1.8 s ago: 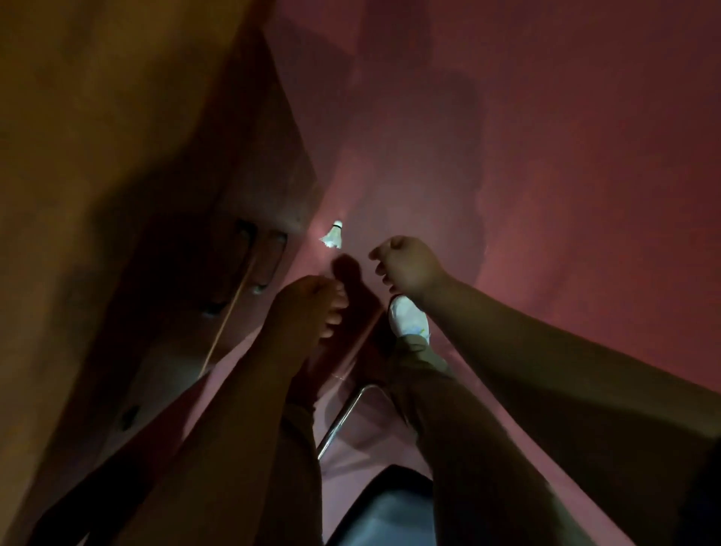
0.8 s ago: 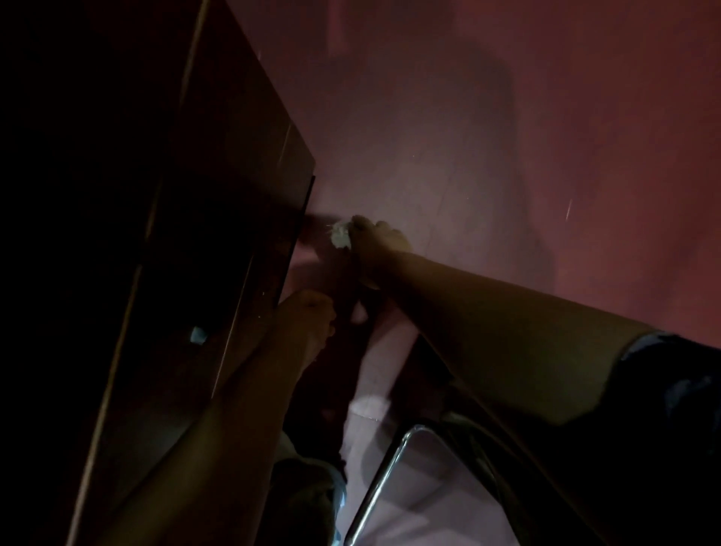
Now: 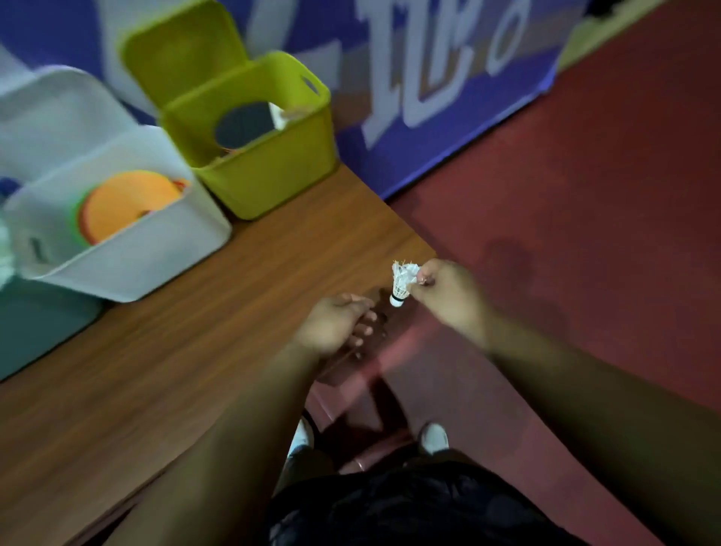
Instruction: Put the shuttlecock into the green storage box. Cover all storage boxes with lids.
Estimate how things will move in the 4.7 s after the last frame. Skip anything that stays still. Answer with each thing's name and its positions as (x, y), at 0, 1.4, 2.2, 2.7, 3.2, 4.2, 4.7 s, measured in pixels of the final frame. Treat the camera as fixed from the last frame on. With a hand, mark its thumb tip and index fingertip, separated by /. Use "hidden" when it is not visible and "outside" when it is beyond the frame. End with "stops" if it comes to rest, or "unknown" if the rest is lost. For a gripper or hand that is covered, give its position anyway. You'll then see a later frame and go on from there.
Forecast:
white feather shuttlecock: (403, 281) outside hidden hidden hidden hidden hidden
left hand: (366, 307)/(372, 311) outside outside outside outside outside outside
right hand: (412, 288)/(417, 285) outside outside outside outside outside outside

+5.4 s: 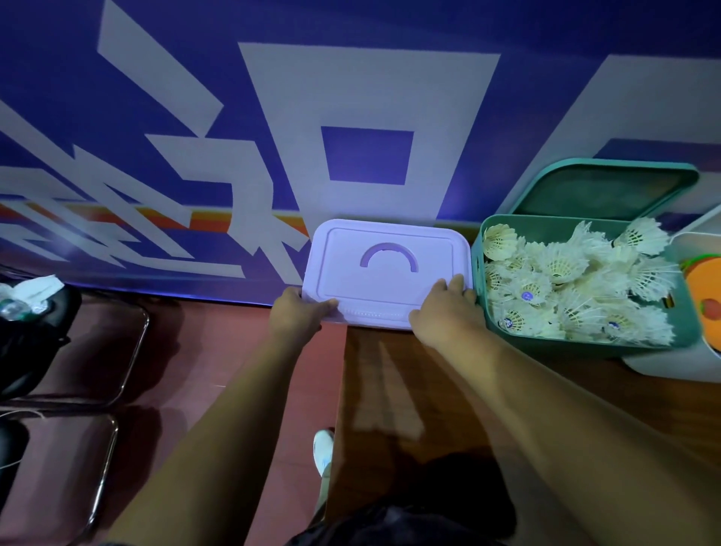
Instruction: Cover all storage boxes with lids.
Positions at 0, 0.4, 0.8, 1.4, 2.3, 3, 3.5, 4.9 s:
green box lid: (603, 189) (603, 189) (603, 189) (619, 190) outside (608, 255) (568, 268) (553, 273)
left hand: (335, 301)/(314, 302) (332, 305)/(313, 302) (325, 309)/(295, 300) (452, 294)/(455, 298) (553, 273)/(551, 294) (527, 297)/(516, 295) (513, 315)/(486, 302) (544, 291)/(494, 245)
right hand: (420, 310)/(448, 276) (420, 313)/(442, 282) (424, 306)/(436, 289) (594, 192)/(595, 162) outside outside (691, 313)/(699, 295) (645, 289)/(665, 266)

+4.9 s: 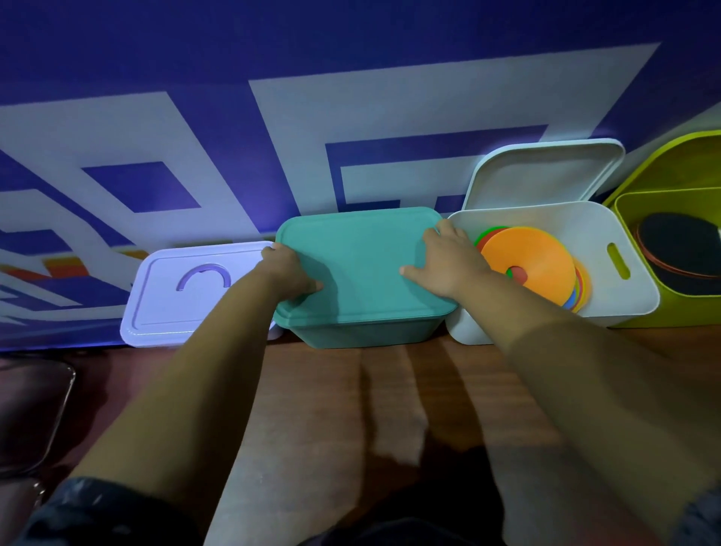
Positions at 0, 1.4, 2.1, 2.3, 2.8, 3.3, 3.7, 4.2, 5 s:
white box lid: (542, 175) (542, 175) (542, 175) (545, 172) (543, 178) (553, 150) (594, 203) (537, 243) (543, 263)
left hand: (325, 283)/(285, 249) (312, 295)/(276, 255) (436, 309)/(420, 277) (446, 310)/(426, 275) (428, 304)/(419, 281) (461, 231)/(464, 247) (490, 247)/(487, 249) (494, 312)/(481, 312) (490, 323)/(470, 317)
right hand: (401, 267)/(427, 244) (392, 268)/(423, 225) (525, 175)/(520, 138) (536, 185)/(526, 150) (529, 174)/(516, 165) outside/(711, 63) outside (654, 244)/(645, 228) (647, 268)/(656, 257)

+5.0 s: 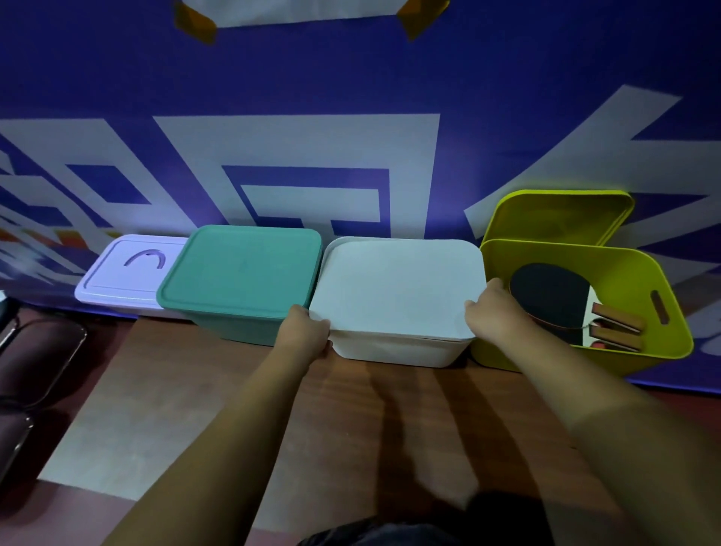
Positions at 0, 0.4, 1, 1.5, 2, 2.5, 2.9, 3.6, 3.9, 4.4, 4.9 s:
yellow box lid: (558, 218) (558, 218) (558, 218) (558, 218) (558, 218) (558, 218) (558, 218) (558, 218) (556, 215) (562, 192) (586, 266)
left hand: (321, 325)/(311, 319) (321, 323)/(312, 317) (321, 327)/(313, 325) (409, 349)/(408, 303) (406, 339)/(407, 301) (410, 340)/(422, 302) (422, 345)/(427, 304) (449, 332)/(439, 295) (447, 325)/(433, 304) (477, 252)/(476, 265) (491, 276)/(486, 273)
right hand: (473, 303)/(490, 296) (473, 302)/(488, 292) (461, 297)/(481, 287) (452, 313)/(478, 301) (459, 325)/(471, 316) (463, 335)/(478, 334) (468, 333)/(465, 344) (542, 214)/(540, 185) (543, 214)/(535, 190) (670, 90)/(649, 129) outside/(713, 282)

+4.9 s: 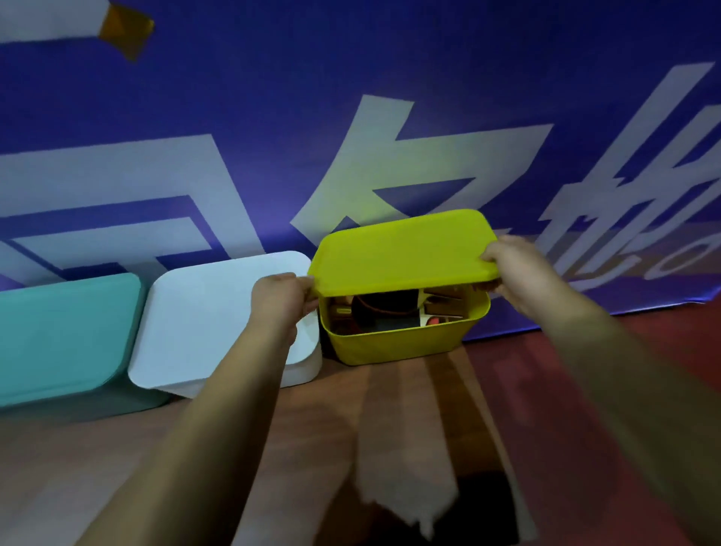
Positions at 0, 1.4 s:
yellow box lid: (403, 254) (392, 280)
left hand: (313, 285)/(309, 283) (375, 321)/(336, 298)
right hand: (483, 255)/(479, 250) (441, 293)/(451, 263)

